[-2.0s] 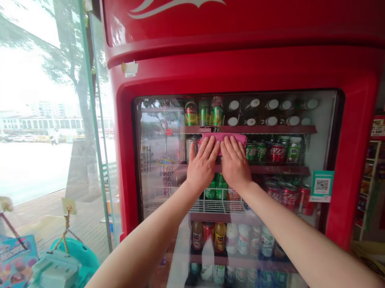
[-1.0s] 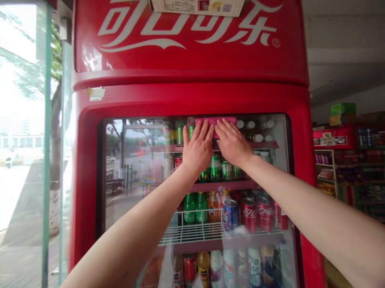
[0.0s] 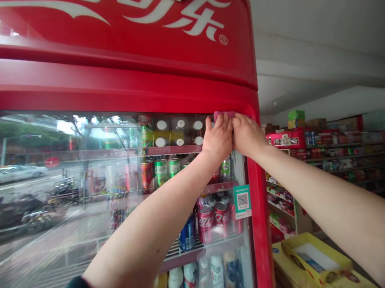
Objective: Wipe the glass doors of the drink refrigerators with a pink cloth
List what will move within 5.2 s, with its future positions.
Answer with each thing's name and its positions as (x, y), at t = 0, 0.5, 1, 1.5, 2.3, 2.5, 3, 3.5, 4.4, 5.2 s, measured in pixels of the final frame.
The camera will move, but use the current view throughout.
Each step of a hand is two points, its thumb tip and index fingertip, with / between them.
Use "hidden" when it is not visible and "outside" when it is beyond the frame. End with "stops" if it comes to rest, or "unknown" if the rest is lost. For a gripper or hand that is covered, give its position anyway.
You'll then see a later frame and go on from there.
pink cloth: (226, 118) (231, 146) (238, 187) (195, 198) (84, 131) (75, 126) (60, 222) (1, 137) outside outside
left hand: (230, 132)/(233, 119) (234, 163)/(237, 148) (234, 209)/(238, 190) (187, 228)/(194, 205) (73, 158)/(84, 133) (64, 155)/(75, 131) (41, 262)/(52, 230) outside/(9, 141) outside outside
right hand: (234, 128)/(230, 121) (239, 157)/(234, 148) (236, 205)/(240, 187) (194, 220)/(194, 204) (88, 156)/(83, 131) (78, 148)/(73, 126) (62, 255)/(44, 231) (6, 165)/(10, 141) outside outside

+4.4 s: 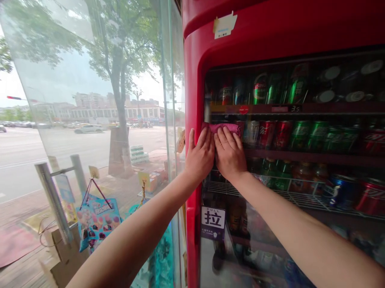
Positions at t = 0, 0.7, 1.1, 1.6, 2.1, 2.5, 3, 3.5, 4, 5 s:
pink cloth: (220, 130) (218, 165) (216, 176) (246, 230) (278, 274) (259, 245) (232, 159) (226, 151) (223, 153) (225, 69)
left hand: (212, 149)/(217, 135) (210, 178)/(215, 172) (214, 183)/(215, 172) (242, 222)/(240, 220) (280, 275)/(274, 269) (248, 255)/(249, 243) (215, 160)/(217, 155) (220, 164)/(223, 155) (216, 176)/(221, 157) (216, 96)/(224, 71)
right hand: (217, 148)/(211, 134) (218, 176)/(212, 170) (223, 183)/(215, 176) (250, 228)/(243, 219) (292, 251)/(272, 235) (270, 236)/(265, 232) (244, 159)/(251, 155) (228, 168)/(221, 157) (227, 174)/(222, 157) (217, 98)/(221, 72)

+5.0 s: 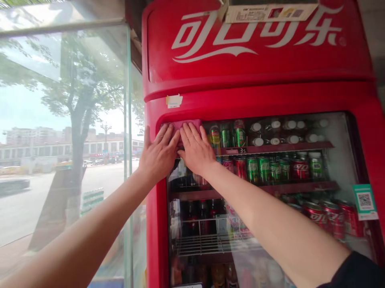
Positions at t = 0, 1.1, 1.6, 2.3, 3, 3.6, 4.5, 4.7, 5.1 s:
pink cloth: (182, 128) (243, 122) (290, 117) (341, 113) (351, 149) (348, 177) (317, 148) (316, 163) (305, 190)
left hand: (176, 149)/(181, 130) (246, 136)/(243, 121) (292, 133)/(290, 117) (341, 128)/(340, 113) (359, 170)/(353, 152) (356, 201)/(349, 181) (312, 166)/(314, 149) (309, 183)/(312, 164) (305, 215)/(303, 194)
right hand: (179, 149)/(180, 129) (244, 141)/(242, 122) (292, 135)/(288, 118) (342, 127)/(335, 112) (359, 166)/(346, 152) (348, 198)/(344, 176) (313, 167)/(314, 148) (312, 182)/(320, 164) (304, 209)/(313, 193)

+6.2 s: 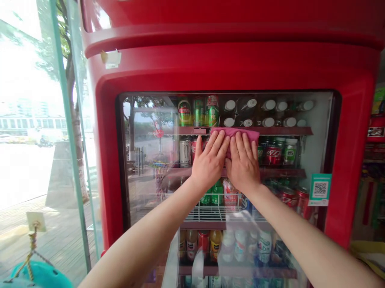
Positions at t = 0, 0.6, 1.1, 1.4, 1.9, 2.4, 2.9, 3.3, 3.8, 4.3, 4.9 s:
pink cloth: (234, 136) (217, 176) (195, 101) (190, 112) (180, 159) (170, 172) (136, 99) (134, 124) (138, 169) (143, 193) (138, 105)
left hand: (223, 156)/(229, 138) (207, 198)/(212, 180) (188, 125)/(194, 103) (179, 131)/(186, 111) (172, 179)/(176, 161) (162, 193)/(164, 174) (129, 118)/(136, 100) (123, 141)/(130, 124) (128, 187)/(134, 168) (129, 216)/(138, 194) (130, 129)/(137, 108)
right hand: (225, 158)/(232, 136) (212, 194)/(214, 178) (194, 129)/(193, 102) (184, 132)/(186, 108) (178, 177)/(174, 158) (170, 192)/(163, 174) (139, 121)/(135, 99) (134, 141)/(127, 122) (138, 185)/(128, 168) (142, 213)/(133, 194) (138, 130)/(136, 107)

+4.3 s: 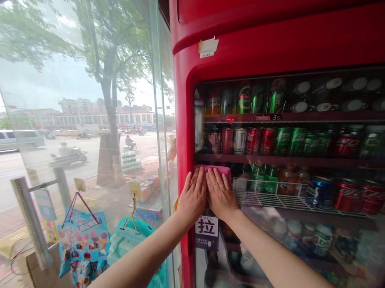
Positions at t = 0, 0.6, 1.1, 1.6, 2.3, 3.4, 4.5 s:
pink cloth: (211, 173) (217, 90) (224, 128) (233, 168) (267, 89) (280, 164) (337, 81)
left hand: (202, 190)/(208, 173) (209, 113)/(215, 94) (216, 146)/(219, 128) (225, 185)/(231, 169) (256, 114)/(266, 91) (273, 182)/(277, 165) (321, 108)/(334, 81)
right hand: (210, 189)/(204, 173) (212, 115)/(212, 93) (223, 145)/(218, 128) (233, 185)/(228, 169) (259, 118)/(263, 88) (272, 181)/(282, 163) (322, 108)/(332, 79)

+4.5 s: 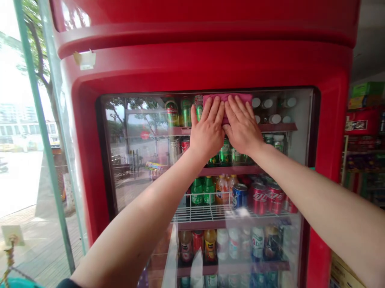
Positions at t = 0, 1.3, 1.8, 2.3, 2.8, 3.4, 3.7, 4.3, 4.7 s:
pink cloth: (227, 103) (268, 120) (292, 93) (305, 112) (302, 149) (289, 168) (247, 172) (165, 180) (137, 186)
left hand: (220, 127)/(225, 104) (263, 142)/(270, 119) (287, 117)/(299, 93) (302, 134)/(314, 113) (302, 170)/(307, 153) (226, 233)/(218, 206) (191, 232)/(182, 207) (123, 237)/(120, 213) (96, 246)/(97, 219)
right hand: (225, 126)/(224, 101) (265, 141)/(267, 119) (285, 120)/(288, 93) (300, 132)/(302, 113) (301, 166)/(298, 151) (264, 173)/(285, 159) (227, 180)/(243, 164) (155, 191)/(154, 173) (126, 202)/(124, 184)

